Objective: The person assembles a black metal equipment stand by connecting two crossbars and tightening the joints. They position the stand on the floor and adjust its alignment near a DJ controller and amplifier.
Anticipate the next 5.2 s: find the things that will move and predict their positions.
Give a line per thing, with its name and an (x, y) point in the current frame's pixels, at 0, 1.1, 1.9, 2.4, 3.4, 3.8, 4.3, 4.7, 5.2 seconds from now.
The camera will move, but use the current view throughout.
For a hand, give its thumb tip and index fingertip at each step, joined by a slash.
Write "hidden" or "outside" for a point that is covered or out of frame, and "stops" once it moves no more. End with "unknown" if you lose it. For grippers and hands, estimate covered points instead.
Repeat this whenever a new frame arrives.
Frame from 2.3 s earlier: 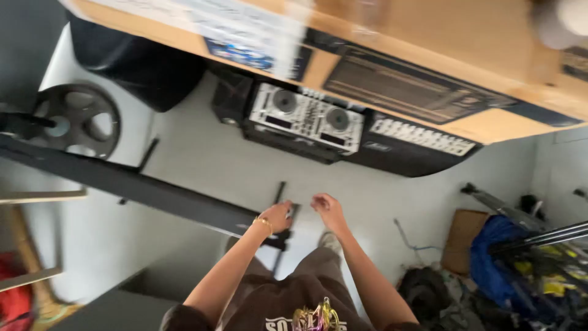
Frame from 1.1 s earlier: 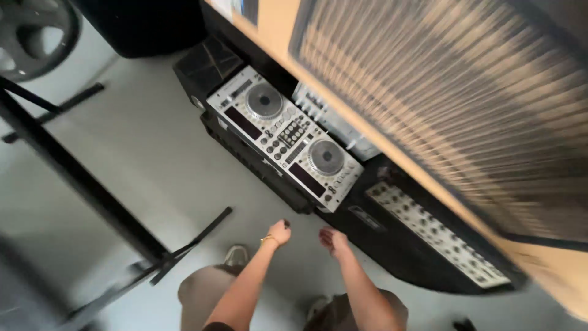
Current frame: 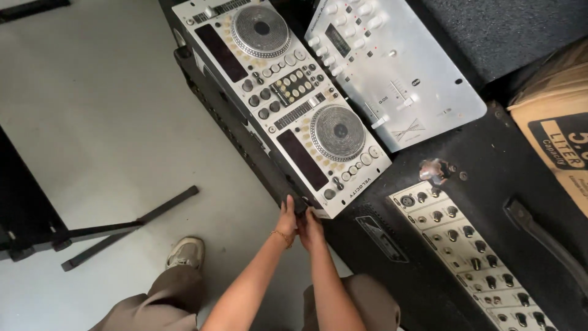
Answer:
silver dual-deck DJ controller: (285, 97) (285, 97) (285, 97) (285, 97) (285, 97) (285, 97) (285, 97) (285, 97) (278, 114)
flat black amplifier head: (241, 133) (233, 146) (230, 149) (225, 151) (225, 145) (226, 151) (231, 142) (221, 156) (230, 187)
left hand: (295, 190)/(288, 200) (278, 189)/(289, 195) (299, 208)/(295, 206) (303, 216)/(301, 209) (292, 191)/(280, 191) (286, 198)/(268, 191) (286, 200)/(281, 196) (284, 199)/(261, 190) (312, 206)/(287, 181)
right hand: (310, 214)/(304, 209) (314, 214)/(308, 209) (318, 225)/(311, 219) (321, 225)/(315, 221) (298, 201)/(296, 200) (295, 204)/(303, 200) (305, 221)/(302, 215) (296, 225)/(304, 219) (324, 226)/(323, 214)

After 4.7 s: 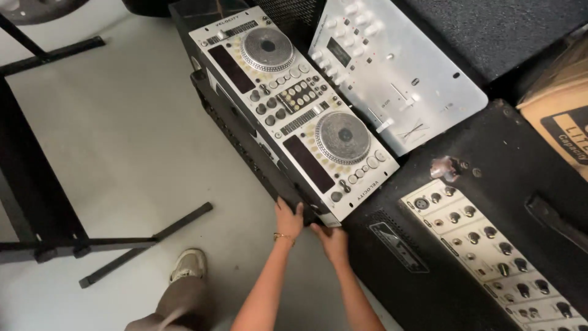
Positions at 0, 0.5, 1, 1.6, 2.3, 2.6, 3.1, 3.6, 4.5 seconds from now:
black metal keyboard stand: (37, 175) (37, 175) (37, 175) (37, 175) (37, 175) (37, 175) (37, 175) (37, 175) outside
silver dual-deck DJ controller: (292, 106) (303, 102) (296, 99) (280, 116) stops
flat black amplifier head: (250, 147) (262, 161) (262, 161) (262, 161) (256, 164) (245, 151) (267, 183) (274, 176) (274, 176)
left hand: (302, 203)/(280, 196) (330, 204)/(305, 180) (329, 209)/(302, 182) (316, 213)/(290, 203) (320, 220)/(299, 219) (305, 208)/(288, 205) (294, 222)/(287, 218) unknown
right hand: (313, 228)/(321, 224) (342, 226)/(340, 214) (337, 226)/(332, 220) (347, 232)/(351, 225) (331, 190)/(329, 195) (336, 192)/(335, 199) (348, 235)/(336, 235) unknown

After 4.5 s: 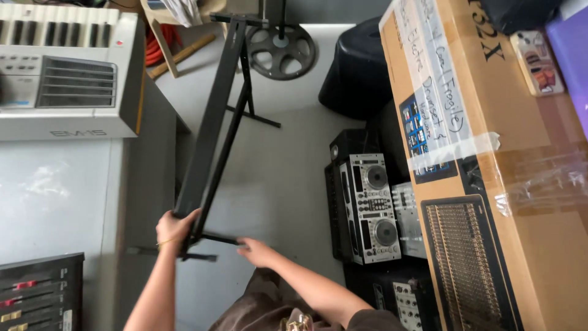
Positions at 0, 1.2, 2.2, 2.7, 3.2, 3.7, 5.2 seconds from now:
black metal keyboard stand: (216, 133) (284, 189) stops
left hand: (200, 213)/(178, 219) (295, 125)/(298, 126) (316, 100)/(314, 99) (382, 148)/(388, 148) (390, 177)/(394, 175) (382, 178)/(383, 177) (376, 174)/(381, 174)
right hand: (240, 250)/(241, 241) (301, 184)/(299, 184) (303, 116)/(299, 114) (332, 177)/(329, 175) (343, 193)/(336, 195) (334, 194)/(330, 197) (335, 187)/(334, 187)

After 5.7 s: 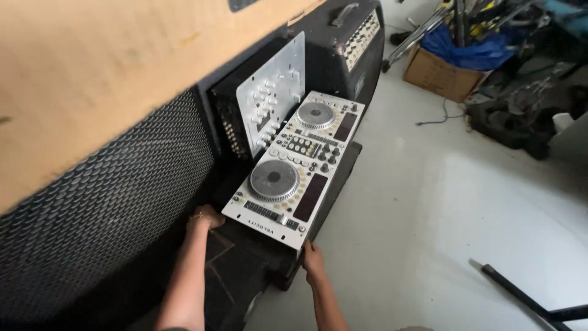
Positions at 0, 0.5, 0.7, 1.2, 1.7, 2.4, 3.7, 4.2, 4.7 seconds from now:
silver dual-deck DJ controller: (301, 156) (301, 156) (298, 165) (296, 163) (297, 166) (290, 174) (95, 29) stops
left hand: (223, 219)/(211, 216) (203, 205)/(204, 203) (242, 199)/(238, 184) (216, 195)/(218, 192) (220, 201)/(228, 204) (207, 214)/(218, 217) (238, 174)/(234, 183) (518, 39)/(508, 42) outside
right hand: (308, 238)/(299, 246) (321, 230)/(322, 230) (320, 214)/(328, 205) (315, 221)/(325, 210) (326, 211)/(330, 203) (324, 205)/(338, 198) unknown

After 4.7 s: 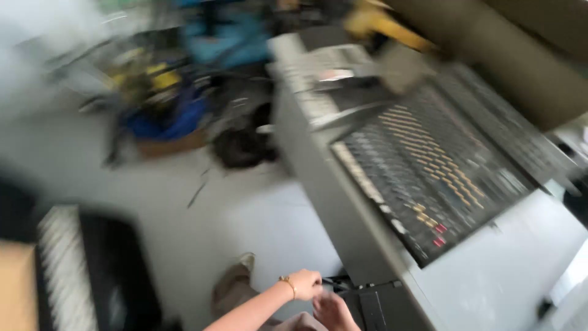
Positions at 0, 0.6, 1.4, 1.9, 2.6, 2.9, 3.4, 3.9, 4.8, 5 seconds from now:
black metal keyboard stand: (367, 303) outside outside outside outside outside outside outside outside outside
left hand: (318, 290)/(320, 287) outside outside outside outside outside outside outside outside outside
right hand: (327, 299)/(317, 296) outside outside outside outside outside outside outside outside outside

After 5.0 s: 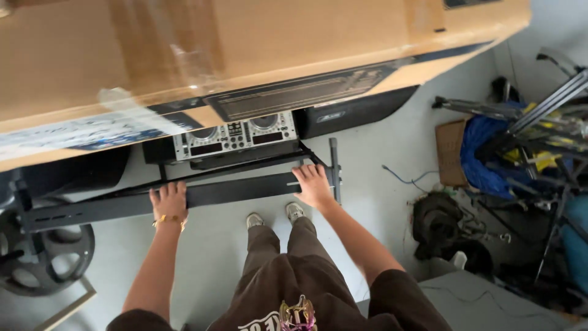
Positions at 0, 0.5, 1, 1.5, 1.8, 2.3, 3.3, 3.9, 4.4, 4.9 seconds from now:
black metal keyboard stand: (184, 195) (204, 216) (243, 241) (346, 226) (373, 219) (359, 248) (357, 239) stops
flat black amplifier head: (243, 157) (243, 157) (243, 157) (243, 157) (243, 157) (243, 157) (243, 157) (243, 157) (255, 169) (251, 170)
left hand: (181, 207)/(179, 187) (199, 223)/(199, 209) (238, 248)/(240, 231) (293, 243)/(300, 219) (256, 262)/(255, 233) (241, 274)/(244, 256) (146, 224)/(144, 226) (186, 119)/(189, 118) (217, 125)/(219, 123) (215, 127)/(216, 119)
right hand: (298, 193)/(293, 170) (319, 195)/(308, 183) (355, 228)/(345, 210) (448, 216)/(453, 207) (375, 214)/(375, 207) (241, 250)/(244, 246) (188, 240)/(187, 240) (238, 172)/(241, 176) (242, 171)/(246, 176) (238, 171)/(239, 174)

